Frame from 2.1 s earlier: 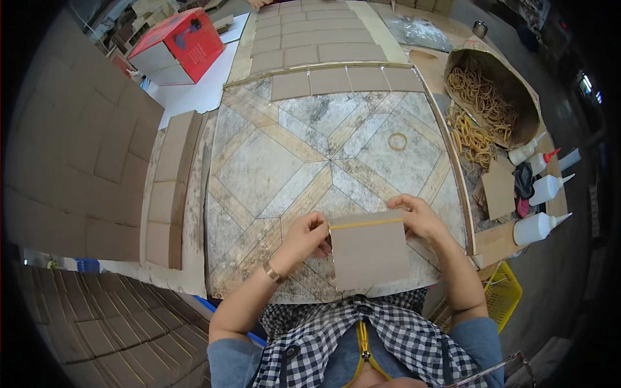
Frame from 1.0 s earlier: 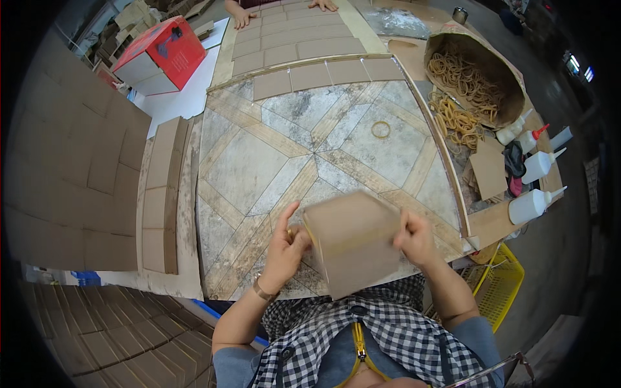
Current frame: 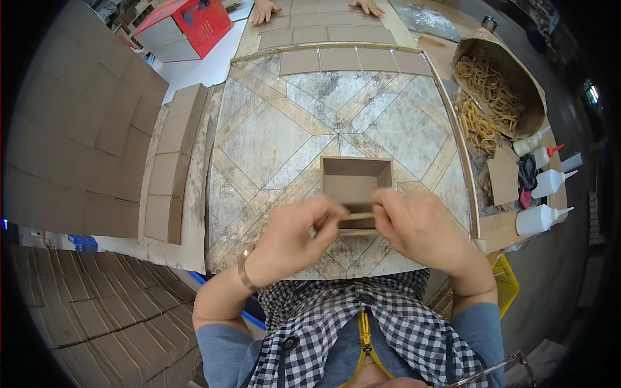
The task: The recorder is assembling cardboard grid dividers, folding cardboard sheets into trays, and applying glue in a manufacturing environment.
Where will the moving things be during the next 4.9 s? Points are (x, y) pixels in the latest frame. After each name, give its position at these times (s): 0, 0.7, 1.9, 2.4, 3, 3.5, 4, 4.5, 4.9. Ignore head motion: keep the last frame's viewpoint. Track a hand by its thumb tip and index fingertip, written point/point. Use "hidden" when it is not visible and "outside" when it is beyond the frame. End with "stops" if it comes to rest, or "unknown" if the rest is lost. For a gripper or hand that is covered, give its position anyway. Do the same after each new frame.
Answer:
open square cardboard box: (356, 189) (357, 197) (252, 357) (252, 352) hidden hidden hidden hidden hidden
yellow rubber band: (358, 215) (357, 159) hidden hidden hidden hidden hidden hidden hidden
foldable cardboard box wall strip: (356, 60) (356, 60) (356, 60) (356, 60) (356, 60) (361, 62) (361, 59) (344, 76) (316, 247)
square cardboard base piece: (505, 177) (505, 177) (505, 177) (505, 177) (505, 177) (505, 177) (503, 176) (431, 200) (368, 182)
left hand: (334, 227)/(338, 212) (311, 175)/(317, 145) (261, 350)/(256, 351) (257, 340)/(253, 343) (205, 215)/(196, 201) (298, 85)/(299, 66) (296, 60)/(285, 71) (276, 80)/(281, 79) (235, 275)/(243, 264)
right hand: (380, 214)/(381, 202) (401, 170)/(387, 155) (274, 284)/(261, 278) (333, 208)/(332, 202) (493, 158)/(504, 144) (486, 194)/(511, 176) (504, 191)/(511, 179) (454, 202)/(451, 192) (395, 188)/(388, 178)

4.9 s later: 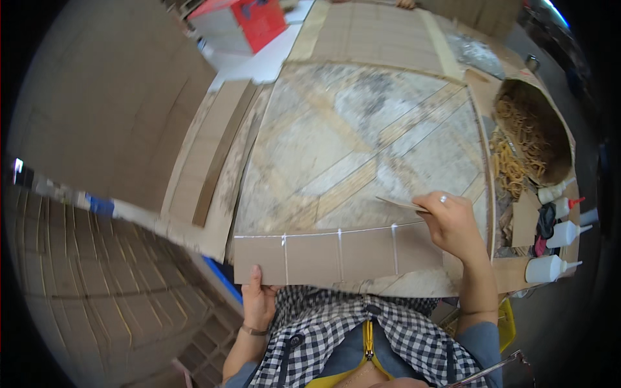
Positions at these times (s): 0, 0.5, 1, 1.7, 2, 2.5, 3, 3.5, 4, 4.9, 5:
foldable cardboard box wall strip: (340, 255) (330, 259) (328, 258) (330, 262) (333, 264) (386, 268) (437, 256) (409, 251) stops
square cardboard base piece: (403, 205) (319, 247) (319, 253) (313, 238) (311, 239) (343, 241) (400, 222) hidden hidden hidden hidden
left hand: (254, 265)/(265, 257) (275, 272)/(288, 268) (276, 274)/(283, 265) (315, 304)/(280, 251) (313, 293)/(296, 238) (320, 295)/(327, 241) (372, 271)/(385, 215) (383, 287)/(390, 213) (351, 252)/(376, 238) (356, 239)/(364, 217) (356, 237)/(363, 215)
right hand: (425, 216)/(421, 205) (337, 259)/(326, 247) (337, 270)/(327, 260) (336, 241)/(331, 235) (330, 242)/(325, 233) (459, 310)/(465, 306) (458, 285)/(479, 273) (412, 279)/(421, 257) (509, 203)/(510, 201) (525, 164)/(525, 162) (516, 169)/(516, 167)

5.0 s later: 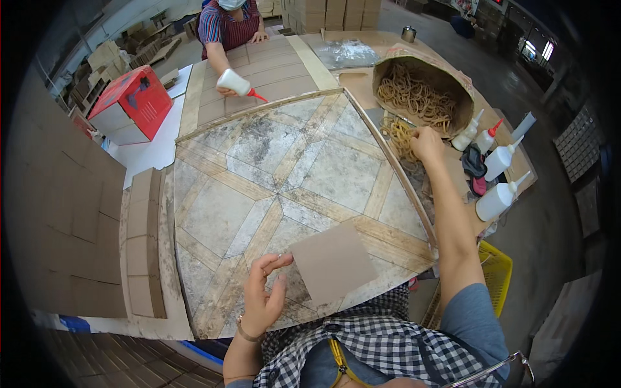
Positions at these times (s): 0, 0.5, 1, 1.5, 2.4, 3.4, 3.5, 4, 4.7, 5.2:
foldable cardboard box wall strip: (333, 265) (333, 265) (333, 265) (338, 272) (320, 264) (326, 232) (330, 232) (308, 252) (305, 257) (305, 257)
square cardboard base piece: hidden hidden hidden hidden (320, 262) hidden hidden (310, 256) stops
yellow rubber band: (411, 135) (308, 233) (325, 232) (331, 251) hidden (322, 204) (325, 202) hidden hidden hidden
yellow rubber band: hidden hidden hidden hidden hidden hidden hidden hidden (412, 169) (316, 275)
grey and pink cloth: (475, 168) (475, 168) (475, 168) (475, 168) (475, 168) (355, 215) (373, 231) (465, 153) (473, 180) (473, 180)
left hand: (282, 277)/(277, 256) (281, 251)/(268, 226) (274, 250)/(276, 245) (295, 259)/(290, 233) (287, 290)/(282, 254) (305, 217)/(297, 223) (303, 217)/(299, 222) (278, 263)/(287, 258) (248, 273)/(241, 258) (277, 285)/(280, 277)
right hand: (416, 138)/(416, 136) (322, 219)/(319, 215) (380, 203)/(384, 196) (355, 226)/(346, 215) (446, 187)/(450, 175) (358, 257)/(351, 247) (386, 270)/(379, 262) (463, 156)/(471, 147) (418, 162)/(416, 161) (355, 251)/(355, 246)

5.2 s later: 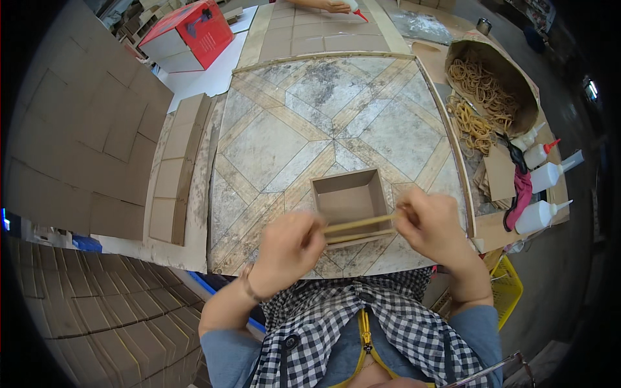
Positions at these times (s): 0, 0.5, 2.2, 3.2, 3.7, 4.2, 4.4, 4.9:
foldable cardboard box wall strip: (352, 207) (349, 208) outside outside hidden hidden hidden hidden
bunch of scored cardboard strips: (178, 163) (178, 163) (178, 163) (178, 163) (178, 163) (178, 163) (177, 164) (172, 140)
left hand: (315, 231)/(321, 222) (306, 227)/(306, 182) outside outside (195, 318)/(184, 311) (188, 180)/(173, 163) (183, 185)/(163, 166) (173, 170)/(157, 149)
right hand: (403, 213)/(406, 208) (393, 203)/(381, 169) (276, 257)/(271, 251) (276, 237)/(273, 230) (320, 242)/(316, 238) (484, 190)/(491, 177) (494, 182)/(506, 167) (486, 169)/(497, 155)

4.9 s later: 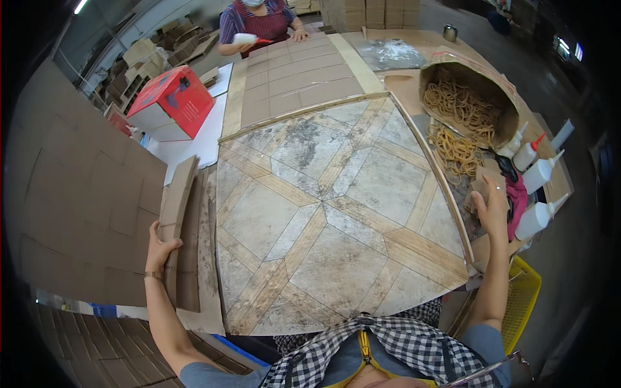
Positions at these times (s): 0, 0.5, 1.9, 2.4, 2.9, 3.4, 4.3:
bunch of scored cardboard strips: (175, 213) (335, 183) (341, 175) (335, 150) (337, 153) (338, 157) (355, 214)
left hand: (180, 243)/(162, 221) (326, 213)/(329, 166) (300, 198)/(312, 159) (296, 172)/(307, 137) (298, 176)/(308, 139) (297, 179)/(309, 142) (314, 260)/(327, 220)
right hand: (477, 193)/(486, 176) (393, 204)/(374, 161) (394, 170)/(364, 136) (384, 151)/(360, 119) (384, 152)/(361, 120) (387, 154)/(364, 123) (413, 231)/(389, 193)

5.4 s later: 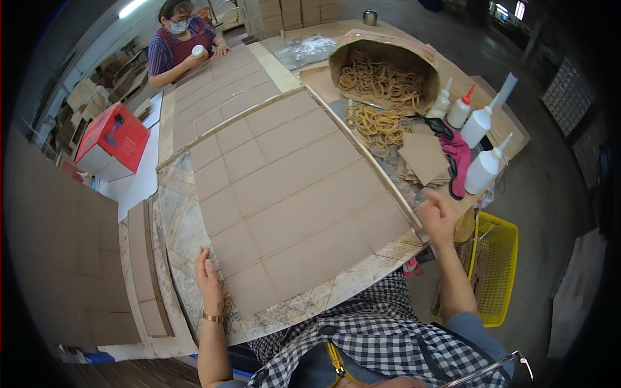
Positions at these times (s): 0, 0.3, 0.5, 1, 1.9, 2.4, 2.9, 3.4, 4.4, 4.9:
large white glue bottle: (484, 170) (482, 169) (485, 169) (485, 169) (356, 97) (221, 97) (196, 109) (205, 102) (305, 61) (315, 55)
left hand: (222, 261)/(215, 249) (217, 254)/(222, 245) (203, 248)/(209, 239) (189, 196)/(194, 192) (241, 280)/(238, 268) (278, 316)/(268, 301) (278, 316)/(268, 299) (277, 316)/(267, 299) (276, 323)/(270, 306) (276, 323)/(269, 304)
right hand: (422, 207)/(423, 197) (485, 185)/(465, 176) (491, 186)/(474, 162) (491, 183)/(488, 164) (364, 100)/(361, 91) (216, 105)/(225, 94) (193, 117)/(200, 104) (201, 111)/(209, 97) (300, 63)/(307, 59) (308, 63)/(324, 47)

